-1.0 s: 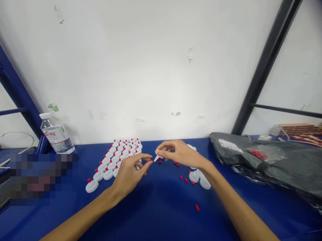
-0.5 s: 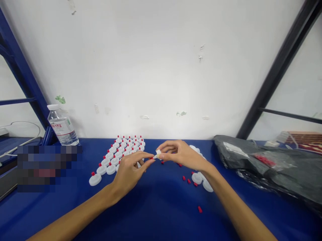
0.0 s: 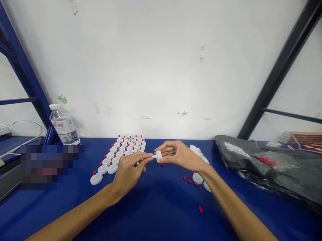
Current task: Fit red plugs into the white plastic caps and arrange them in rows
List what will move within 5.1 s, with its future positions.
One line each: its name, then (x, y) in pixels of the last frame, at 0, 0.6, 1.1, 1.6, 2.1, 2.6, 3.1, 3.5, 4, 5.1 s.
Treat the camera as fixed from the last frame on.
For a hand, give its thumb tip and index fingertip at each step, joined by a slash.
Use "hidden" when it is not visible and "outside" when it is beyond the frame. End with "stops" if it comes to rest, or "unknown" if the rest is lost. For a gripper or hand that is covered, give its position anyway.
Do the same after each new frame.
white plastic cap: (158, 157) (142, 162) (108, 177) stops
small red plug: (152, 157) (138, 157) (106, 171) stops
white plastic cap: hidden hidden hidden (189, 158) (189, 157) (188, 156) (189, 159) (191, 161) (166, 156) (155, 154)
small red plug: (162, 165) (162, 165) (162, 165) (162, 165) (162, 167) (161, 173) (160, 172) (159, 169) (160, 166) (151, 157)
left hand: (151, 158)/(153, 157) (136, 161)/(138, 164) (105, 172)/(108, 176) unknown
right hand: (159, 163)/(156, 153) (162, 147)/(157, 144) (166, 141)/(161, 141) (181, 152)/(182, 153) (191, 157)/(192, 152) (187, 160)/(186, 156) (189, 160)/(189, 157) (190, 163)/(191, 161) (164, 151)/(162, 153) (156, 157)/(155, 152)

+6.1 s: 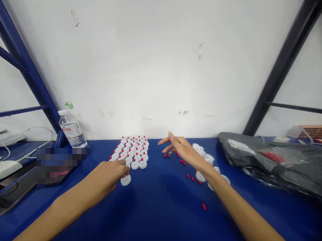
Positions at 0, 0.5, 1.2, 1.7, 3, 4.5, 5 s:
white plastic cap: hidden hidden hidden hidden (160, 156) (136, 173) (134, 172)
small red plug: (204, 206) (204, 206) (204, 206) (205, 205) (153, 156) (135, 168) (133, 167)
left hand: (121, 174)/(126, 178) (115, 173)/(124, 174) (164, 184)/(169, 182) (205, 207)/(208, 207) (153, 157)/(154, 157) (134, 167)/(132, 173) (139, 162)/(134, 166)
right hand: (169, 132)/(159, 144) (170, 132)/(161, 144) (186, 143)/(189, 144) unknown

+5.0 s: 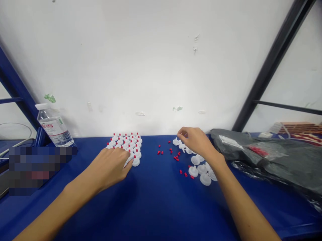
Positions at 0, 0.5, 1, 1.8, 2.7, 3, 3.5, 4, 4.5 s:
white plastic cap: hidden (181, 145) (173, 143) (154, 147) (152, 151) (151, 151) (136, 172) (133, 170) (133, 170)
small red plug: hidden hidden (156, 154) (145, 147) (145, 150) (146, 148) hidden hidden hidden
left hand: (131, 160)/(126, 165) (160, 153)/(160, 152) (154, 158)/(159, 158) (145, 147)/(145, 146) (144, 150)/(149, 151) (146, 150)/(148, 147) (134, 166)/(134, 171) (142, 160)/(143, 162) (157, 152)/(160, 153)
right hand: (179, 134)/(178, 136) (180, 146)/(182, 145) (171, 142)/(169, 137) (155, 148)/(151, 143) (153, 151)/(148, 147) (154, 148)/(147, 147) (162, 134)/(158, 138) (176, 135)/(175, 137) (174, 148)/(173, 145)

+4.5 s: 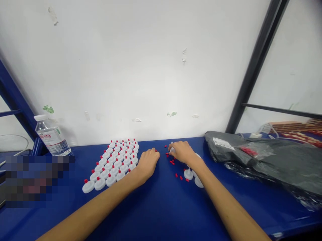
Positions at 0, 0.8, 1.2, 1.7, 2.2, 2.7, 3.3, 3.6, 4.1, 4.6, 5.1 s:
white plastic cap: (173, 151) (150, 153) (149, 154) (148, 156) (147, 157) (78, 204) (79, 200) stops
small red plug: hidden (142, 152) (143, 154) (143, 157) (144, 156) (74, 197) (75, 195) stops
white plastic cap: hidden hidden hidden hidden hidden hidden (171, 146) (171, 146) (170, 147) (158, 150) (153, 158)
left hand: (154, 157)/(156, 158) (142, 153)/(144, 152) (143, 155)/(144, 154) (142, 157)/(147, 157) (143, 157)/(146, 157) (75, 196)/(73, 200) (81, 194)/(81, 189) (150, 177)/(152, 179) (154, 159)/(157, 160) (146, 159)/(148, 159) (146, 157)/(148, 155)
right hand: (170, 152)/(169, 150) (150, 158)/(147, 150) (149, 160)/(146, 152) (149, 161)/(145, 153) (149, 157)/(143, 152) (155, 142)/(149, 140) (168, 133)/(164, 133) (170, 145)/(168, 140) (172, 143)/(168, 142) (157, 144)/(156, 139) (150, 153)/(150, 155)

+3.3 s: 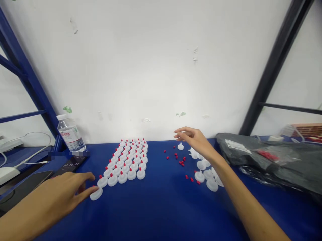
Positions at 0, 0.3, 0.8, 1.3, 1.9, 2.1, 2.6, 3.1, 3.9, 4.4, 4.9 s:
white plastic cap: (181, 147) (181, 147) (180, 148) (169, 150) (164, 158) (162, 162) (163, 164) (160, 158) (158, 159) (119, 187) (114, 186)
small red plug: hidden hidden hidden (157, 157) (157, 155) (156, 153) (158, 156) (156, 152) (156, 154) (119, 180) (112, 180)
left hand: (97, 187)/(97, 183) (161, 176)/(162, 178) (163, 158)/(166, 160) (157, 158)/(158, 159) (157, 156)/(158, 155) (157, 153)/(155, 152) (159, 157)/(160, 156) (157, 153)/(157, 152) (158, 157)/(158, 151) (121, 180)/(122, 181) (114, 182)/(115, 179)
right hand: (179, 133)/(175, 133) (180, 145)/(177, 140) (182, 144)/(178, 143) (168, 144)/(166, 139) (161, 152)/(160, 155) (158, 157)/(159, 153) (159, 160)/(162, 157) (160, 163)/(158, 151) (159, 164)/(162, 148) (164, 150)/(163, 144) (178, 138)/(175, 138)

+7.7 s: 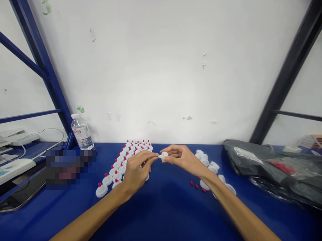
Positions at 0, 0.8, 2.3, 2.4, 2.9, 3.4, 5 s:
white plastic cap: (164, 157) (132, 185) (126, 185) (126, 185) (126, 185) hidden hidden
small red plug: (158, 157) (130, 178) (126, 180) (126, 180) (126, 180) hidden hidden
white plastic cap: hidden hidden (196, 155) (196, 155) (195, 156) (172, 158) hidden
small red plug: hidden hidden (184, 171) (181, 169) (165, 161) (163, 157) hidden
left hand: (155, 156)/(159, 156) (125, 180)/(126, 188) (183, 173)/(182, 175) (178, 173)/(178, 176) (163, 162)/(166, 161) (162, 157)/(164, 158) unknown
right hand: (164, 158)/(161, 153) (174, 139)/(169, 144) (197, 156)/(198, 152) (196, 155)/(198, 152) (194, 153)/(196, 151) (172, 162)/(170, 154) (187, 136)/(184, 139)

